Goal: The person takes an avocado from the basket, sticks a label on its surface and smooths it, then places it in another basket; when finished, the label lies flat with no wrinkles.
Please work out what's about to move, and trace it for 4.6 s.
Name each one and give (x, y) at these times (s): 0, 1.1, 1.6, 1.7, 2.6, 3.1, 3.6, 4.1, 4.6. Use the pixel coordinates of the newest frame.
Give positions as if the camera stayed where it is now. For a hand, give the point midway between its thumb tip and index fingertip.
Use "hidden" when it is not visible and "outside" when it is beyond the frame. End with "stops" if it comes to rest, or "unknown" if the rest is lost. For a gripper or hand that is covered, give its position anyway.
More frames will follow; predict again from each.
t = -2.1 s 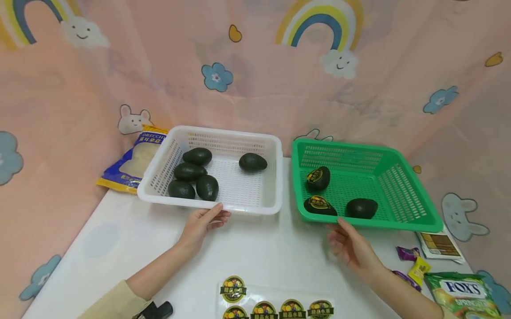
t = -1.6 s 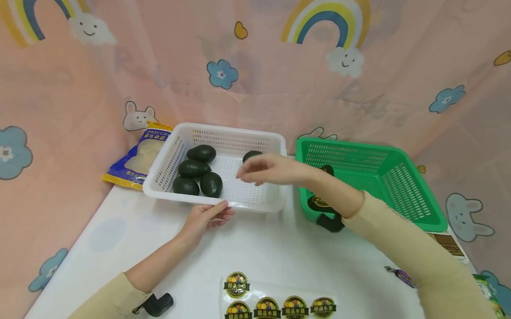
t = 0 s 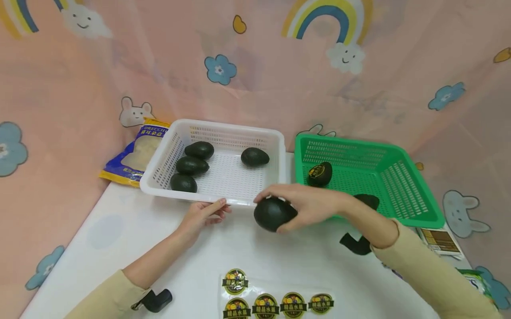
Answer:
dark green avocado: (275, 214) (281, 250) (282, 252) (282, 252) (282, 248) (285, 249) (282, 248) (285, 253) (340, 187)
label backing sheet: (277, 298) (280, 283) (289, 288) stops
round yellow and black label: (235, 282) (245, 260) (268, 236) (274, 229) (282, 251) (283, 251) (281, 249) (284, 251) (340, 183)
round yellow and black label: (236, 310) (243, 273) (252, 274) (252, 276) (251, 283) stops
round yellow and black label: (321, 304) (322, 300) (330, 311) outside (333, 307) stops
left hand: (229, 205) (248, 268) (246, 262) (249, 270) (272, 259) (270, 257) (270, 259) (288, 257) (344, 192)
right hand: (267, 218) (271, 251) (281, 244) (286, 240) (296, 256) (295, 249) (289, 250) (301, 235) (341, 217)

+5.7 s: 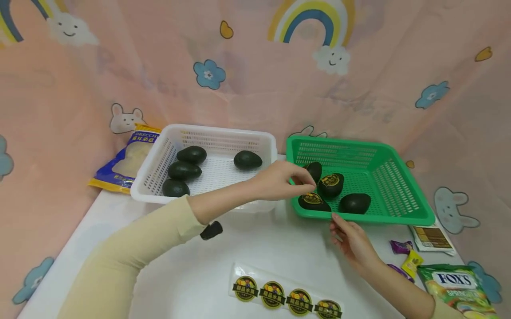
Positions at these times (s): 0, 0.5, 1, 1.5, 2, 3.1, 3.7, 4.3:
dark green avocado: (248, 160) (248, 160) (248, 160) (248, 160) (239, 180) (277, 213) (284, 242) (283, 240)
round yellow and black label: (245, 289) (245, 289) (245, 289) (245, 289) (245, 289) (245, 289) (245, 289) (244, 278)
left hand: (315, 192) (247, 219) (213, 205) (213, 206) (213, 207) (212, 205) (212, 204) (252, 275)
right hand: (334, 220) (335, 221) (267, 215) (228, 145) (233, 180) (271, 214) (280, 242) (280, 242)

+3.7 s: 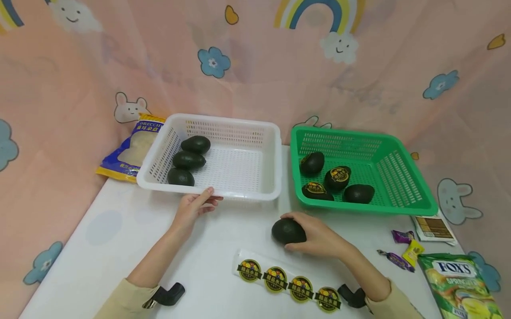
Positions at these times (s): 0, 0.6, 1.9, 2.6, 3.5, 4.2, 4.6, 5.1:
label backing sheet: (287, 279) (287, 277) (295, 270) (293, 275) (288, 288) stops
round yellow and black label: (249, 270) (249, 265) (261, 253) (287, 235) (286, 236) (286, 238) (283, 239) (281, 240)
round yellow and black label: (327, 300) (326, 296) hidden (334, 280) (331, 299) stops
left hand: (217, 194) (256, 263) (262, 262) (260, 271) (278, 238) (274, 241) (284, 237) (284, 241)
right hand: (284, 232) (284, 231) (275, 255) (300, 236) (297, 239) (293, 230) (291, 235) (292, 240)

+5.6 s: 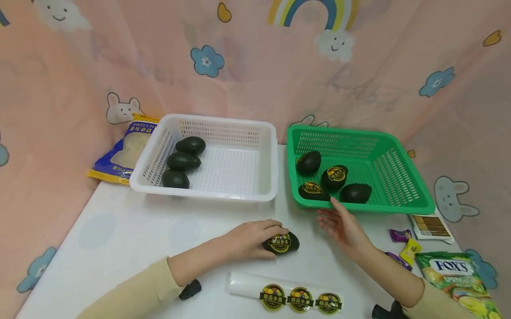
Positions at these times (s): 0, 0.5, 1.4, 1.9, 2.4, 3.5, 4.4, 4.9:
dark green avocado: (280, 243) (337, 162) (326, 184) stops
dark green avocado: (183, 161) (183, 161) (183, 161) (183, 161) (183, 161) (188, 164) (218, 169) (256, 175)
round yellow and black label: (280, 242) (338, 158) (324, 179) stops
left hand: (284, 247) (342, 166) (303, 157) (243, 206) (212, 197) (220, 201) stops
right hand: (326, 203) (331, 208) (332, 210) (333, 210) (308, 218) (183, 153) (210, 172) (250, 180)

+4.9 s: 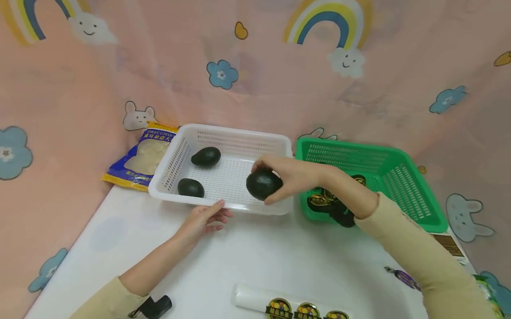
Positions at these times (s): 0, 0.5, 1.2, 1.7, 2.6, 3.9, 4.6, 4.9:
dark green avocado: (264, 184) (293, 244) (291, 248) (293, 246) stops
label backing sheet: (291, 305) (291, 305) (291, 305) (293, 307) (288, 271) (271, 284) stops
round yellow and black label: (337, 315) (337, 315) (337, 315) (337, 315) (321, 296) (322, 296) (309, 260) (293, 249)
left hand: (229, 209) (229, 208) (233, 209) (280, 301) (270, 271) (246, 276) (254, 276) (273, 252)
right hand: (259, 188) (287, 246) (286, 249) (286, 244) (289, 261) (322, 295) (314, 253) (295, 241)

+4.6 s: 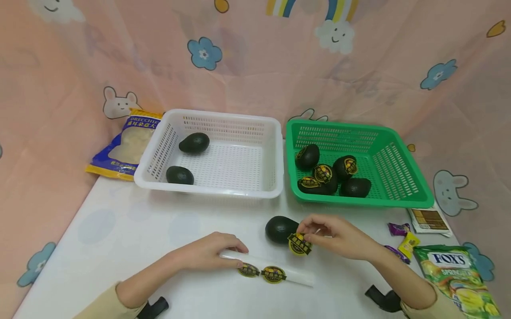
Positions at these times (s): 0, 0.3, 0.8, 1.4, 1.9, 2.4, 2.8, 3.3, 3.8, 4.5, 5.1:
dark green avocado: (282, 229) (282, 229) (282, 229) (283, 229) (283, 228) (285, 229) (286, 229) (283, 229) (282, 230) (323, 190) (326, 166)
round yellow and black label: (299, 244) (283, 235) (282, 233) (283, 232) (283, 231) (284, 232) (283, 232) (280, 231) (280, 232) (321, 188) (330, 164)
left hand: (246, 261) (263, 238) (275, 230) (275, 231) (273, 232) (274, 234) (275, 233) (272, 234) (285, 238) (327, 196) (335, 166)
right hand: (304, 237) (285, 227) (295, 232) (294, 234) (297, 232) (293, 227) (293, 226) (291, 232) (292, 232) (343, 200) (343, 205)

